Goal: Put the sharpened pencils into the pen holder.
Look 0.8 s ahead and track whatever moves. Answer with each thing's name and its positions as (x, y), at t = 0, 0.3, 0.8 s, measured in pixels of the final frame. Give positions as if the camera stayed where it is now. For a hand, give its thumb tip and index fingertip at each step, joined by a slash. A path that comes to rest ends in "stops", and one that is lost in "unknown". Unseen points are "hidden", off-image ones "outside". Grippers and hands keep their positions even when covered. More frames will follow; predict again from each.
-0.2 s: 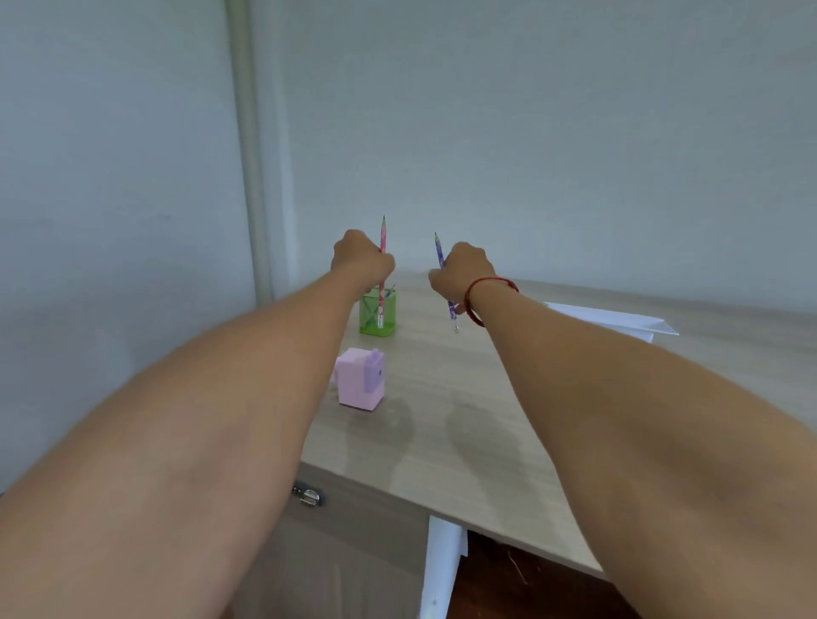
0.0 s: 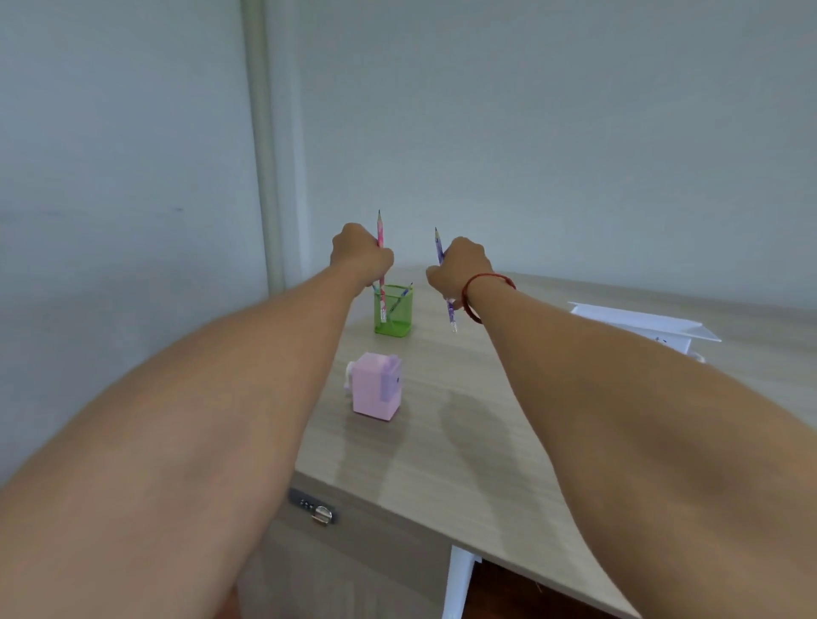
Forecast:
purple patterned pencil: (446, 279) (414, 276) (407, 262)
right hand: (442, 270)/(449, 268) (408, 263)/(411, 268) (412, 251)/(410, 247)

